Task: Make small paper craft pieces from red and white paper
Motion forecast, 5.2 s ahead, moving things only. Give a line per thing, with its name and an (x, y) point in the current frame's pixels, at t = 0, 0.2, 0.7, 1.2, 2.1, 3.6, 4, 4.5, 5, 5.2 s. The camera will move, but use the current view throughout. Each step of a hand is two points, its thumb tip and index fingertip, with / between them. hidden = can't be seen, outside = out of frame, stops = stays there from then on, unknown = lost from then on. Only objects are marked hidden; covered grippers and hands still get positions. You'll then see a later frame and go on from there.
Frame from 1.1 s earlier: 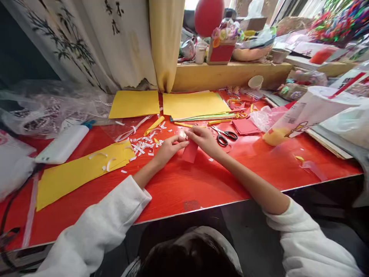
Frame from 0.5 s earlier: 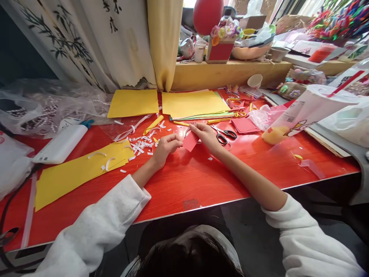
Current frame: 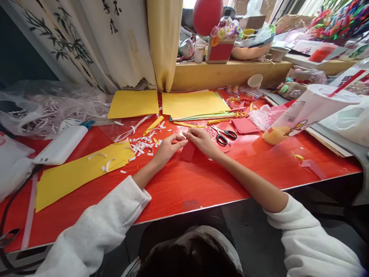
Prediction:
small folded red paper: (188, 150) (188, 151) (187, 148) (197, 136) (201, 133) (188, 142) (186, 143) (188, 144) (187, 148) (186, 148)
left hand: (187, 141)/(185, 143) (186, 141)/(185, 142) (187, 142)/(185, 145) (190, 146)/(186, 149) (190, 145)/(186, 148) (183, 145)/(187, 133) (180, 137)/(181, 130) (184, 138)/(188, 134) (185, 139)/(188, 135) (186, 140)/(188, 137)
right hand: (183, 132)/(192, 140) (183, 132)/(192, 140) (186, 131)/(193, 138) (199, 119)/(204, 129) (203, 117)/(207, 126) (186, 131)/(193, 139) (188, 136)/(185, 135) (188, 131)/(190, 139) (187, 131)/(189, 138) (186, 134)/(189, 139)

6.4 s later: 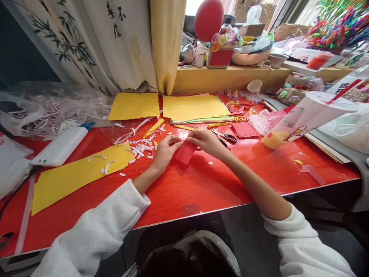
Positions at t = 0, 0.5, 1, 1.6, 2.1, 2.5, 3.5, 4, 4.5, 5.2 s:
left hand: (185, 142)/(182, 141) (187, 143)/(188, 146) (187, 144)/(186, 147) (180, 138)/(181, 140) (180, 138)/(181, 142) (181, 138)/(182, 142) (181, 139)/(182, 144) stops
right hand: (187, 139)/(189, 142) (187, 140)/(188, 144) (186, 141)/(188, 144) (183, 139)/(182, 144) (185, 136)/(177, 134) (181, 141)/(177, 140) (182, 143)/(181, 147) (182, 141)/(187, 149) (181, 144)/(198, 145) (183, 143)/(191, 149)

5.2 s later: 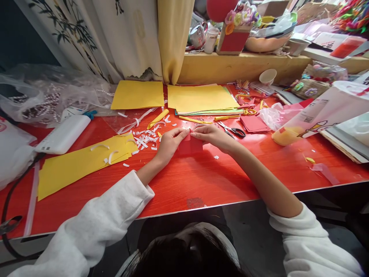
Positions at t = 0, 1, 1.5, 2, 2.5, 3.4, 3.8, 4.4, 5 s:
small folded red paper: (191, 142) (190, 144) (189, 149) (188, 150) (186, 153) (188, 151) stops
left hand: (189, 130)/(190, 136) (190, 132)/(190, 137) (190, 133)/(189, 139) (193, 135)/(190, 141) (191, 136)/(184, 144) (191, 141)/(187, 143) (191, 143)/(186, 145) (190, 145)/(182, 149) (190, 145)/(180, 147)
right hand: (190, 134)/(198, 142) (190, 139)/(198, 143) (189, 144)/(196, 145) (187, 147)/(194, 149) (187, 149)/(189, 151) (191, 147)/(190, 149) (191, 150)/(193, 148) (190, 148)/(192, 148) (189, 143)/(189, 147)

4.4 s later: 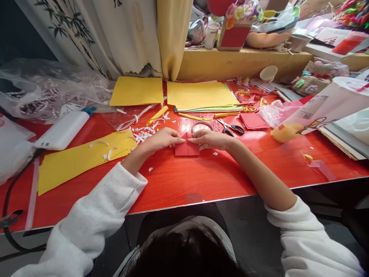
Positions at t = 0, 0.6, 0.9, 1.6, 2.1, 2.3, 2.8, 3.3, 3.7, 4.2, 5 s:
small folded red paper: (187, 146) (187, 146) (187, 147) (188, 149) (187, 148) (186, 146) (183, 134) (184, 133) (184, 128) (184, 127) (184, 132)
left hand: (189, 142)/(181, 146) (188, 141)/(179, 144) (187, 142)/(181, 144) (188, 135)/(184, 139) (188, 133)/(184, 137) (187, 132)/(182, 137) (183, 127)/(180, 125) (184, 126)/(180, 121) (185, 125)/(185, 119) (184, 125)/(188, 120) (187, 126)/(186, 124)
right hand: (189, 144)/(191, 144) (188, 139)/(188, 144) (185, 144)/(196, 141) (183, 145)/(194, 145) (186, 141)/(187, 145) (187, 142)/(186, 144) (186, 132)/(185, 136) (188, 128)/(187, 130) (192, 122)/(190, 122) (194, 125)/(188, 120) (188, 125)/(186, 129)

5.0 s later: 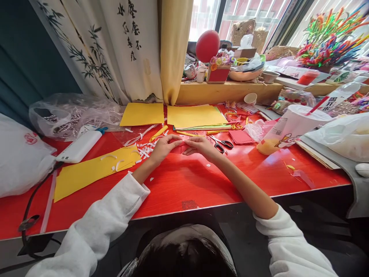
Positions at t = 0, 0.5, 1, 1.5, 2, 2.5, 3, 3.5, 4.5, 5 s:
small folded red paper: (180, 146) (180, 145) (185, 146) (185, 145) (187, 149) (185, 147) (183, 149) (183, 150) (184, 150) (185, 153)
left hand: (183, 141)/(183, 140) (183, 140)/(181, 140) (185, 143)/(183, 145) (183, 142)/(181, 139) (184, 144)/(186, 137) (183, 143)/(185, 136) (182, 143)/(186, 137) (182, 145)/(188, 144) stops
right hand: (184, 141)/(183, 144) (184, 143)/(184, 141) (188, 139)/(187, 139) (186, 142)/(185, 142) (186, 140)/(192, 145) (188, 138)/(187, 141) (187, 139)/(186, 141) (187, 138)/(187, 144) (187, 146)/(183, 143) (186, 142)/(186, 146)

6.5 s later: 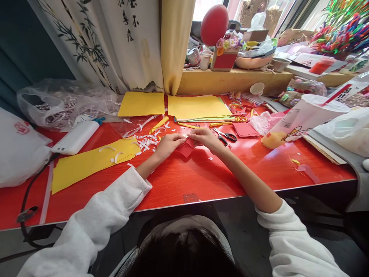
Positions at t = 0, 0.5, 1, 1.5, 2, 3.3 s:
small folded red paper: (186, 147) (187, 146) (189, 144) (191, 146) (191, 144) (187, 136)
left hand: (187, 139)/(187, 141) (187, 139)/(186, 143) (189, 142)/(188, 141) (191, 145)/(191, 145) (192, 143)/(188, 146) (182, 130)/(183, 130)
right hand: (186, 135)/(190, 140) (185, 137)/(190, 141) (189, 132)/(191, 136) (187, 134)/(189, 140) (188, 132)/(190, 137) (188, 136)/(185, 133)

